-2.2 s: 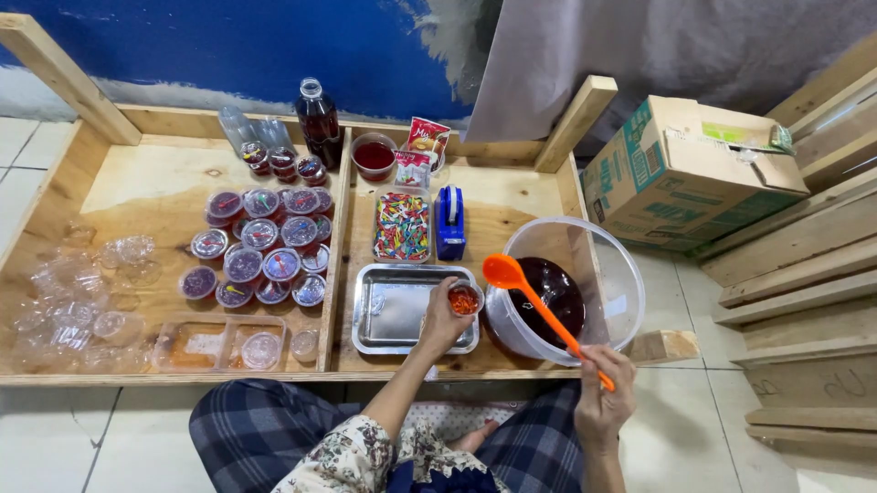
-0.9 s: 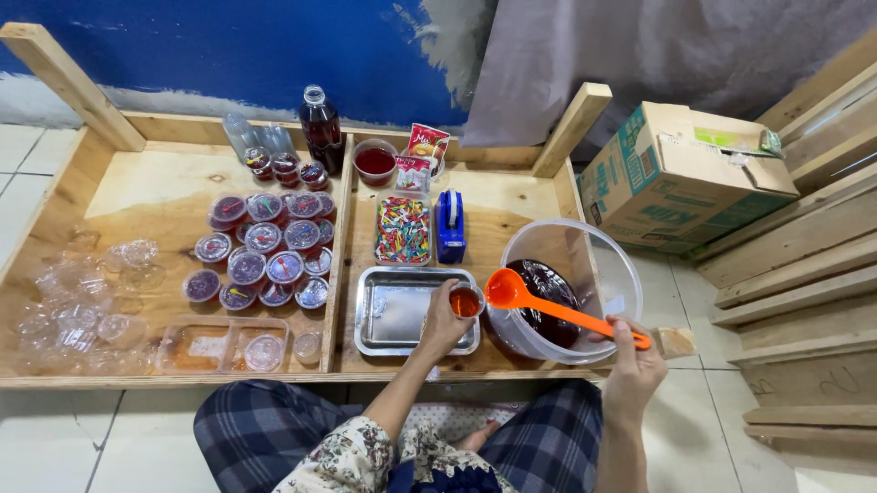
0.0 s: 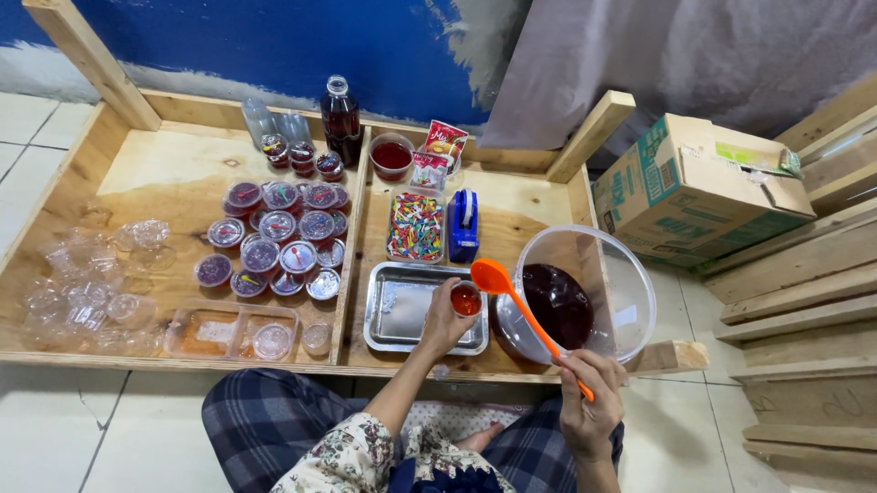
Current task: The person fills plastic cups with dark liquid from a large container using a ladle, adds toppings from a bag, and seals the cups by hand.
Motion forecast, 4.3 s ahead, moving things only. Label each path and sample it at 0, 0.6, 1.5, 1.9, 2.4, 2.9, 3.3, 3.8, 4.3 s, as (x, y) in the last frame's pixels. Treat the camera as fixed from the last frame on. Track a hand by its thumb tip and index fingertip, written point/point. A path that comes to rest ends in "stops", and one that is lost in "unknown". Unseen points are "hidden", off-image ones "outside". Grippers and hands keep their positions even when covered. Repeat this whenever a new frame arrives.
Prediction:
orange plastic ladle: (528, 318) (574, 306) (595, 319) (550, 310) (507, 318) (500, 304) (469, 313) stops
small plastic cup of red liquid: (465, 299) (468, 298) (472, 302) (469, 300) (460, 300) (446, 300) (427, 307) stops
left hand: (479, 316)/(461, 280) (480, 316)/(461, 279) (481, 320)/(465, 283) (482, 318)/(463, 280) (474, 317)/(454, 279) (457, 319)/(438, 281) (437, 323)/(418, 288) stops
right hand: (568, 368)/(561, 357) (619, 357)/(619, 349) (661, 334)/(648, 329) (607, 334)/(597, 323) (537, 364)/(534, 355) (516, 343)/(514, 336) (475, 359)/(467, 343) (461, 326)/(458, 313) (440, 309)/(437, 308)

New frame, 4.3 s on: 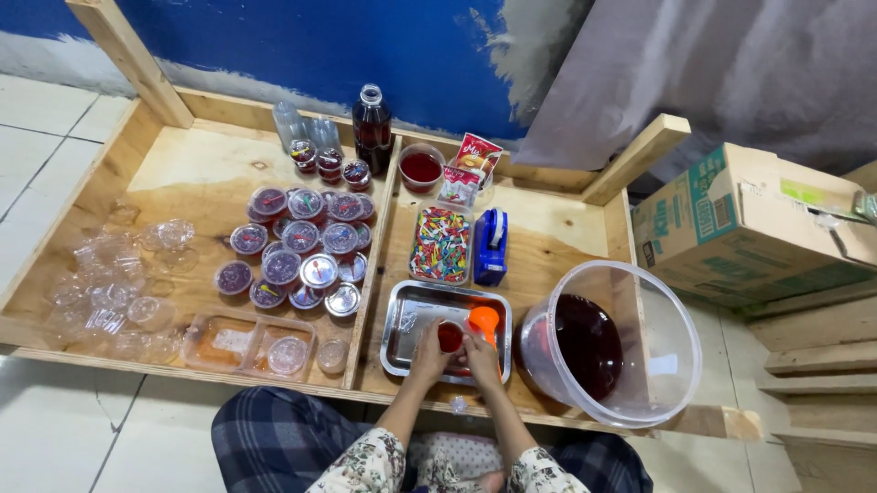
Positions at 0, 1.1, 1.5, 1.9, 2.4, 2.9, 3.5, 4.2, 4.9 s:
clear round plastic lid: (286, 355) hidden hidden hidden hidden (281, 345) (443, 341) stops
left hand: (454, 351)/(444, 318) (288, 346)/(293, 326) (280, 348)/(280, 337) (285, 343)/(284, 335) (286, 339)/(282, 333) (278, 335)/(273, 325) (426, 335)/(423, 327) (434, 347)/(433, 323) (436, 348)/(435, 322)
right hand: (463, 336)/(460, 333) (332, 354)/(325, 343) (303, 368)/(301, 361) (310, 366)/(305, 360) (303, 373)/(299, 363) (374, 342)/(359, 334) (454, 343)/(457, 327) (463, 334)/(462, 319) (444, 355)/(450, 319)

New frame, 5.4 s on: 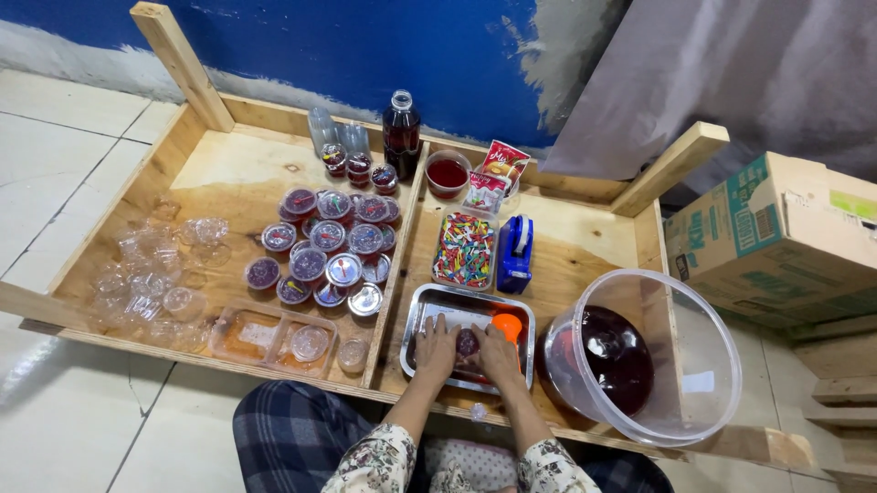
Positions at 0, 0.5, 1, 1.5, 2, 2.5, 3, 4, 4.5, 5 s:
left hand: (450, 343)/(459, 327) (448, 353)/(452, 329) (451, 350)/(454, 330) (449, 338)/(458, 329) (449, 345)/(455, 333) (452, 337)/(459, 333) (455, 362)/(450, 330) (451, 347)/(455, 322) (460, 355)/(458, 326) (450, 344)/(457, 326)

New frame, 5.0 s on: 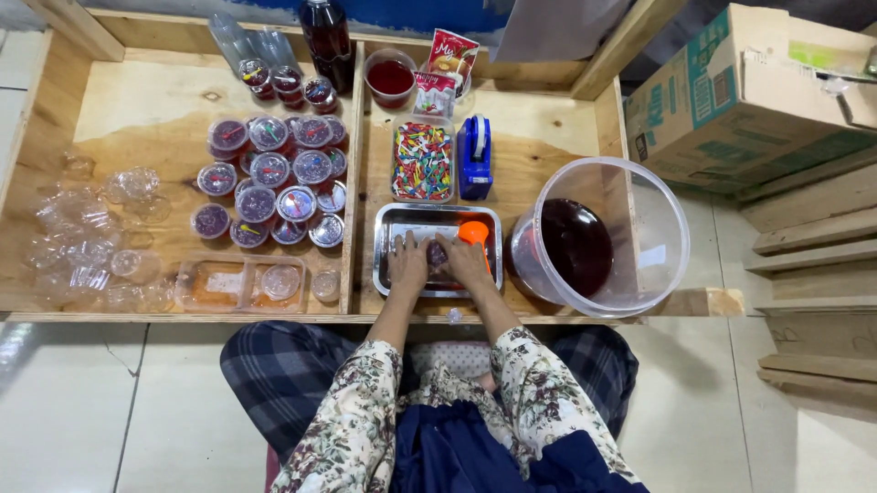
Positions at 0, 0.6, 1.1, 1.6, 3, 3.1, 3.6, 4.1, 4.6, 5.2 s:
small plastic cup of red liquid: (436, 255) (432, 257) (432, 254) (429, 246) (442, 245) (443, 243) (438, 249) (412, 223) (425, 233) (433, 251)
clear round plastic lid: (436, 252) (432, 254) (432, 251) (429, 244) (442, 242) (443, 240) (437, 245) (411, 219) (424, 230) (433, 249)
left hand: (423, 260)/(427, 241) (427, 270)/(420, 241) (423, 259)/(423, 236) (418, 255)/(419, 231) (433, 247)/(429, 228) (435, 245)/(428, 227) (427, 246)/(423, 235) (401, 223)/(392, 211) (418, 233)/(412, 223) (418, 237)/(415, 220)
right hand: (439, 268)/(435, 233) (439, 270)/(434, 238) (439, 263)/(436, 236) (431, 260)/(433, 221) (451, 241)/(451, 234) (451, 241)/(452, 234) (447, 242)/(449, 235) (422, 214)/(424, 209) (438, 226)/(437, 222) (449, 225)/(447, 217)

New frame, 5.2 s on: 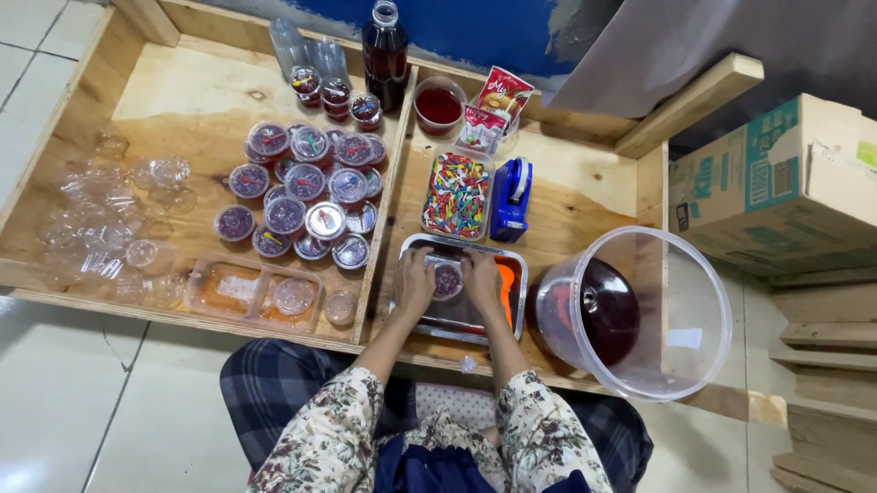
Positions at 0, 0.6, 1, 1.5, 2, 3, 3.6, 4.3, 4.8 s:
small plastic cup of red liquid: (445, 282) (445, 282) (445, 282) (445, 282) (445, 282) (445, 282) (446, 289) (448, 294) (425, 280)
clear round plastic lid: (445, 281) (445, 281) (445, 281) (445, 281) (445, 281) (445, 281) (446, 287) (448, 291) (424, 276)
tiny red plastic spoon: hidden hidden hidden hidden (459, 234) (448, 281) (446, 285) (448, 291) (425, 275)
left hand: (432, 268)/(432, 251) (434, 251)/(430, 234) (434, 252)/(436, 227) (452, 242)/(443, 242) (449, 243)/(444, 242) (452, 290)/(450, 291) (439, 292)/(430, 279) (441, 293)/(436, 280) (416, 284)/(409, 268)
right hand: (466, 261)/(465, 252) (439, 249)/(444, 239) (455, 231)/(456, 231) (464, 227)/(464, 227) (465, 227)/(464, 221) (450, 273)/(453, 269) (448, 277)/(453, 270) (459, 287)/(464, 280) (441, 273)/(444, 266)

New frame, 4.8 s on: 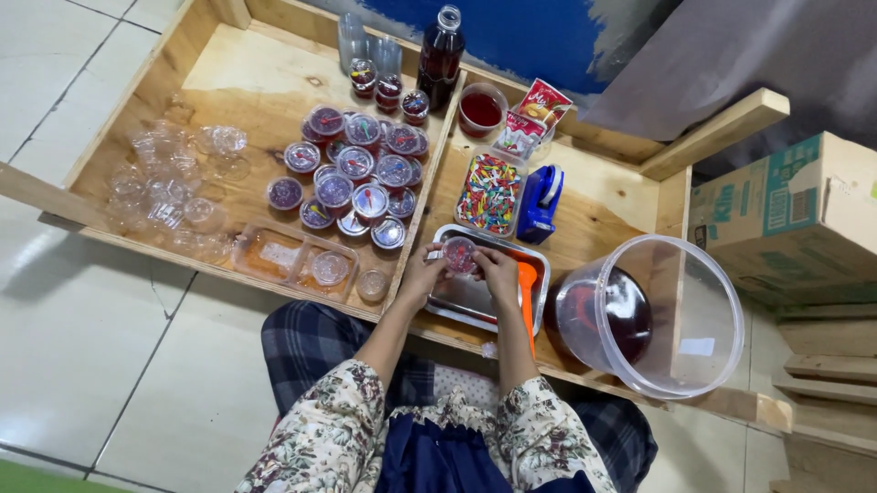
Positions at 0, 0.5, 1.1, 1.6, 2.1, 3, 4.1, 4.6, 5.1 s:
small plastic cup of red liquid: (459, 257) (362, 209) (301, 176) (309, 163) (319, 162) (316, 161) (303, 164) stops
clear round plastic lid: (459, 253) (360, 205) (299, 173) (307, 160) (318, 157) (315, 156) (301, 161) stops
tiny red plastic spoon: (459, 253) (361, 205) (301, 173) (309, 160) (319, 157) (315, 156) (301, 161) stops
empty clear plastic cup: (373, 283) (373, 283) (373, 283) (373, 283) (373, 283) (373, 283) hidden (355, 292) (408, 294)
left hand: (450, 260)/(444, 246) (352, 214)/(341, 202) (292, 181)/(280, 169) (301, 167)/(290, 159) (309, 165)/(300, 154) (306, 166)/(296, 153) (351, 285)/(350, 273) (336, 291)/(340, 272) (358, 302)/(353, 279)
right hand: (474, 253)/(477, 248) (388, 223)/(378, 195) (318, 215)/(311, 184) (308, 194)/(313, 167) (312, 187)/(322, 164) (305, 186)/(312, 160) (357, 292)/(358, 271) (362, 298)/(366, 274) (430, 305)/(425, 298)

